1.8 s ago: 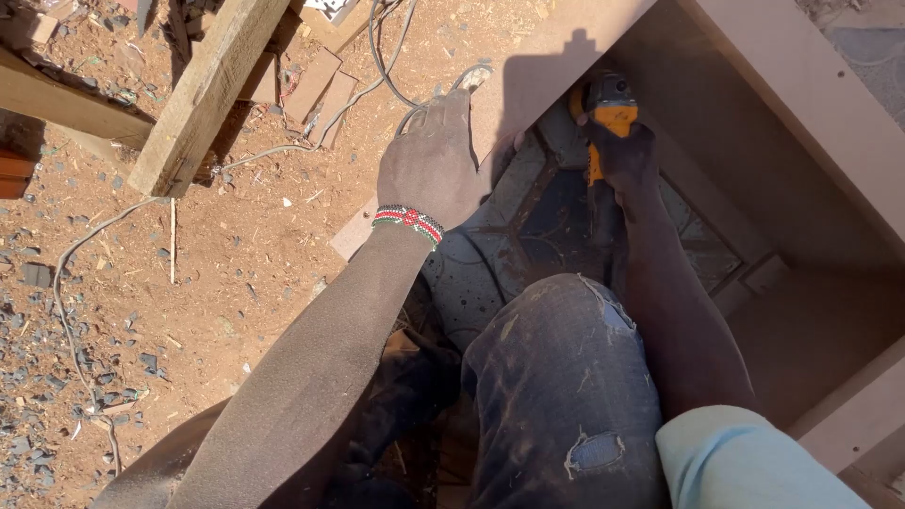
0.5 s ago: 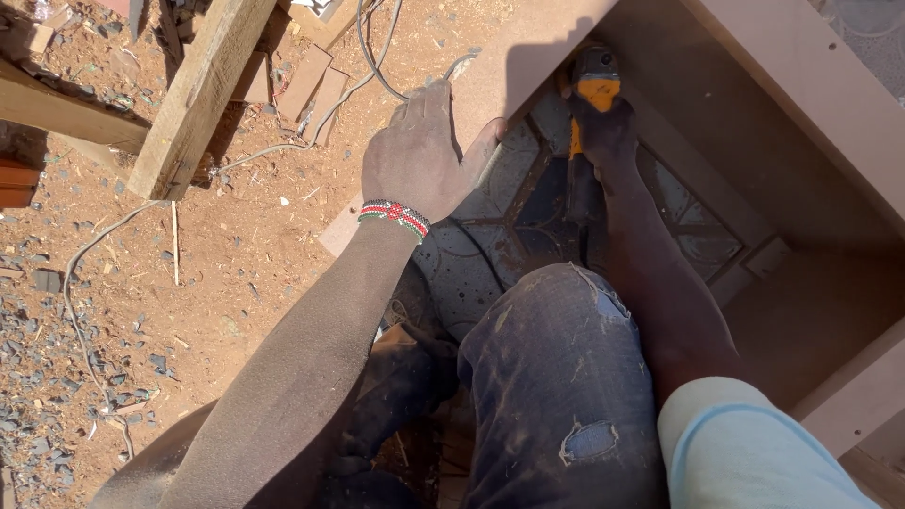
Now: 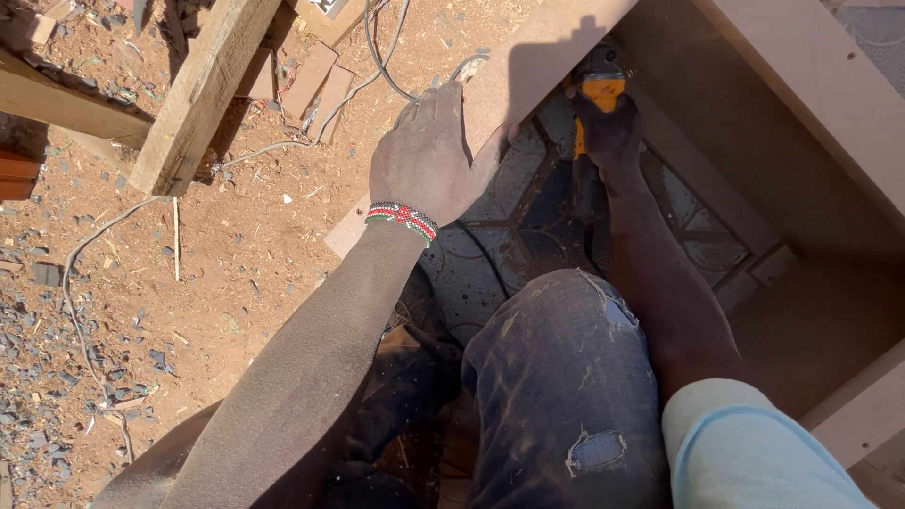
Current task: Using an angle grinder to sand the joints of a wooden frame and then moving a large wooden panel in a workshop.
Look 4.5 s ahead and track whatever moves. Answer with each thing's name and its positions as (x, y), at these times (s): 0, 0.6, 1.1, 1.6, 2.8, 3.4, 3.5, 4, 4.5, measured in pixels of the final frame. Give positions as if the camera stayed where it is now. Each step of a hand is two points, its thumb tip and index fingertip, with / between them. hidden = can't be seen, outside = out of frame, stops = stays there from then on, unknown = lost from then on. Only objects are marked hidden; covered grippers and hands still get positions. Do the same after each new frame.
left hand: (500, 128)/(460, 96) (502, 128)/(462, 90) (500, 129)/(459, 89) (498, 129)/(458, 92) (496, 126)/(458, 89) (512, 118)/(455, 91) (511, 125)/(452, 96) (518, 123)/(452, 93) (519, 120)/(453, 93)
right hand: (571, 86)/(584, 101) (571, 90)/(595, 121) (566, 98)/(576, 105) (560, 101)/(578, 93) (566, 88)/(578, 105) (554, 73)/(579, 100) stops

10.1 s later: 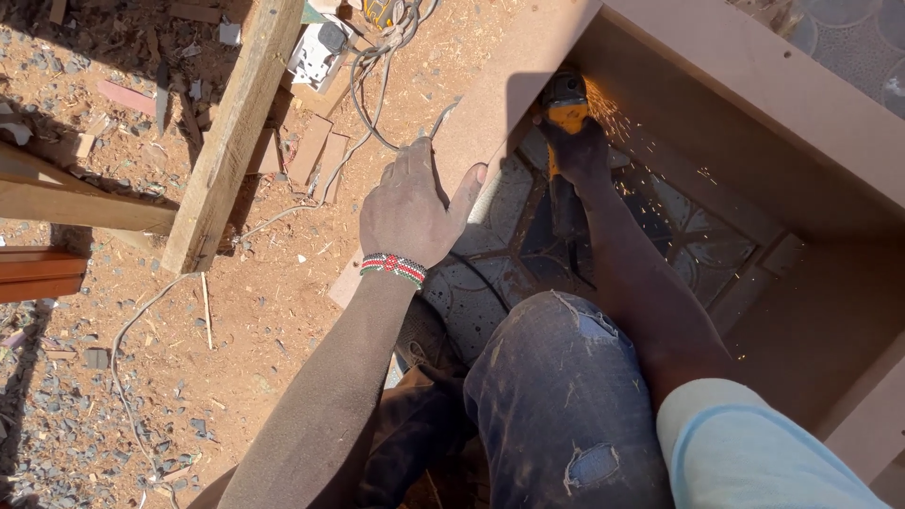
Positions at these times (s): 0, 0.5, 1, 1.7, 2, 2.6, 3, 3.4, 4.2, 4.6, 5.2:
orange and black angle grinder: (567, 143) (564, 146) (564, 148) (564, 155) (579, 168) (609, 215) (637, 251) (674, 218) (452, 277) (447, 301) (463, 245)
left hand: (483, 164)/(426, 145) (481, 165)/(424, 146) (480, 168)/(425, 149) (479, 171)/(432, 148) (463, 176)/(435, 147) (471, 220)/(415, 154) (470, 258)/(379, 208) (444, 280)/(379, 231) (479, 364)/(469, 348) (481, 391)/(475, 371) (506, 325)/(428, 293)
right hand: (523, 110)/(555, 121) (526, 119)/(558, 130) (518, 109)/(550, 117) (515, 127)/(549, 137) (523, 143)/(564, 157) (565, 234)/(598, 199) (601, 268)/(632, 244) (622, 238)/(670, 194) (423, 235)/(409, 232) (427, 250)/(414, 245) (433, 219)/(422, 217)

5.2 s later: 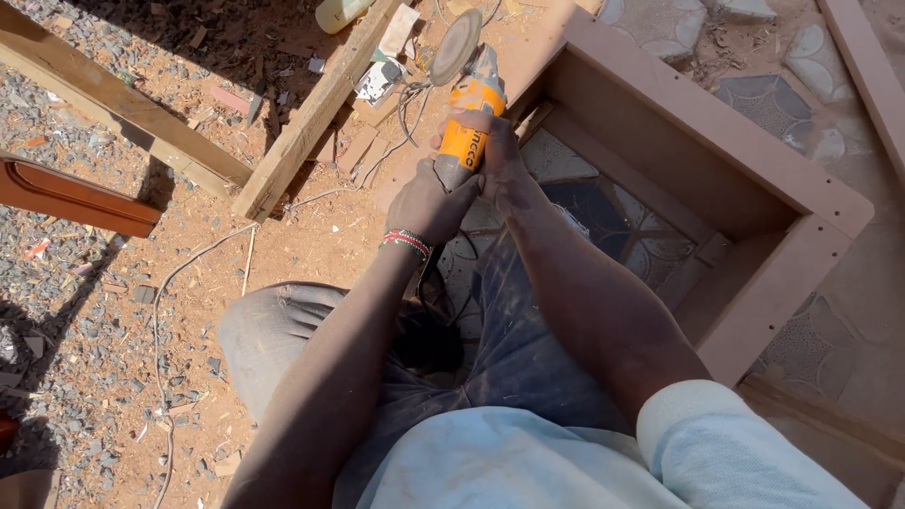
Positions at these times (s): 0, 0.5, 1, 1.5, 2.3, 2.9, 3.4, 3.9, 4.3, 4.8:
orange and black angle grinder: (467, 133) (470, 130) (476, 128) (484, 130) (595, 178) (561, 159) (555, 152) stops
left hand: (487, 180)/(440, 179) (487, 174)/(443, 166) (497, 177)/(451, 157) (503, 178)/(493, 165) (464, 142)/(431, 147) stops
right hand: (452, 107)/(445, 117) (465, 100)/(443, 106) (472, 103)/(454, 104) (481, 94)/(471, 103) (561, 157)/(588, 153) (533, 134)/(572, 144) (528, 129)/(570, 134) (526, 129)/(567, 131) stops

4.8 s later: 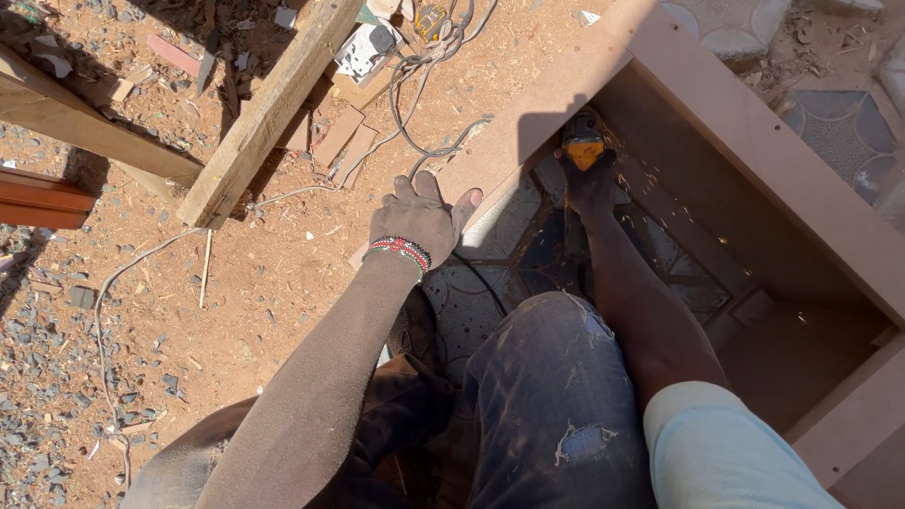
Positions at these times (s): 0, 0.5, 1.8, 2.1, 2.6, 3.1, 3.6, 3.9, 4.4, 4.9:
right hand: (552, 146)/(597, 150) (552, 145)/(594, 150) (549, 144)/(594, 151) (554, 140)/(596, 151) (551, 143)/(596, 152) (550, 140)/(597, 149) (560, 161)/(604, 169) (557, 143)/(596, 150) stops

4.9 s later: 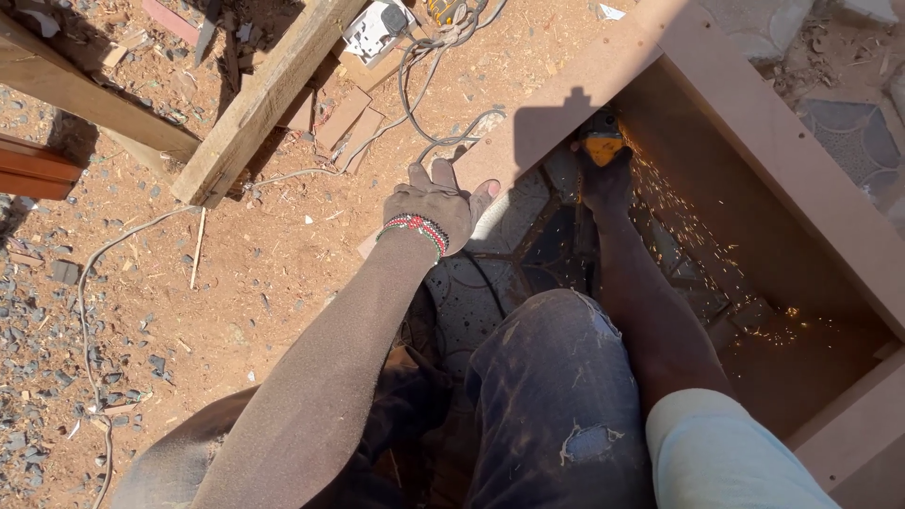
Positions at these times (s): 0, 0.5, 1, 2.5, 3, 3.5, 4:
left hand: (492, 177)/(439, 170) (495, 177)/(441, 170) (493, 175)/(439, 166) (490, 181)/(453, 196) (493, 180)/(456, 195) stops

